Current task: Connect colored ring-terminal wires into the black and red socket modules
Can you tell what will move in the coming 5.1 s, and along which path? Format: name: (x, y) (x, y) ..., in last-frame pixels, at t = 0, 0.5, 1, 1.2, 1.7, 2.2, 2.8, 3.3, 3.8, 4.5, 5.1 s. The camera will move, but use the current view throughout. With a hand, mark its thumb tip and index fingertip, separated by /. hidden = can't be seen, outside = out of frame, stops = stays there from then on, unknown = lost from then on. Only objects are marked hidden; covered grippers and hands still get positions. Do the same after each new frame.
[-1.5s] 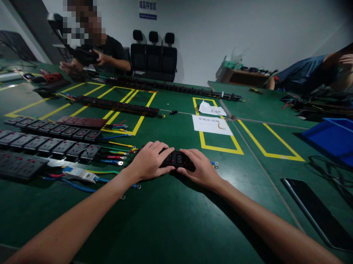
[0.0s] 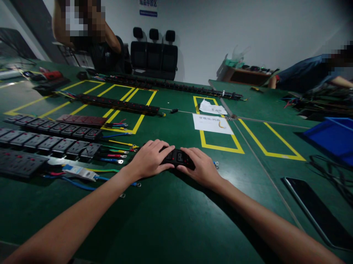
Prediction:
black socket module with colored wires: (168, 156) (168, 156) (167, 156) (168, 156) (168, 156) (167, 156) (168, 156) (167, 156) (166, 156) (159, 151) (156, 148)
left hand: (172, 166)/(174, 148) (173, 165)/(174, 147) (172, 164)/(175, 148) (172, 163)/(174, 147) (172, 163)/(174, 147) (173, 164)/(174, 147) (174, 164)/(172, 148) (173, 165)/(173, 148) (172, 164)/(173, 148) (167, 159)/(169, 144) (166, 155)/(167, 142)
right hand: (179, 166)/(179, 150) (179, 166)/(178, 150) (179, 165)/(178, 150) (179, 165)/(178, 150) (180, 165)/(178, 150) (179, 166)/(179, 151) (179, 166)/(179, 151) (179, 167)/(178, 150) (179, 166)/(178, 150) (190, 153)/(187, 147) (202, 146)/(206, 154)

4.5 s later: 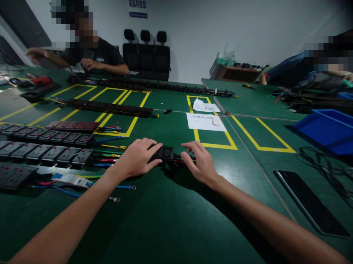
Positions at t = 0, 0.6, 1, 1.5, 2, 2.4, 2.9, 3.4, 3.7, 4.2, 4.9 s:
right hand: (183, 153)/(180, 147) (196, 145)/(200, 153) (192, 157)/(198, 156) (192, 148)/(197, 153) stops

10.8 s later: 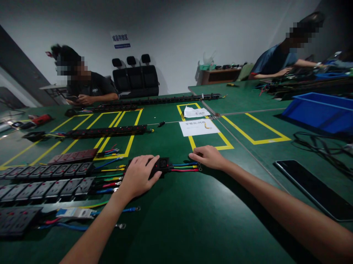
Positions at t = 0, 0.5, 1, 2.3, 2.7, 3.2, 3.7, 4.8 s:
right hand: (189, 155)/(197, 160) (188, 163)/(198, 161) (189, 166)/(199, 162) (188, 163)/(198, 161) (189, 164)/(197, 161) (189, 156)/(198, 161) (191, 151)/(198, 162) (192, 154)/(198, 164)

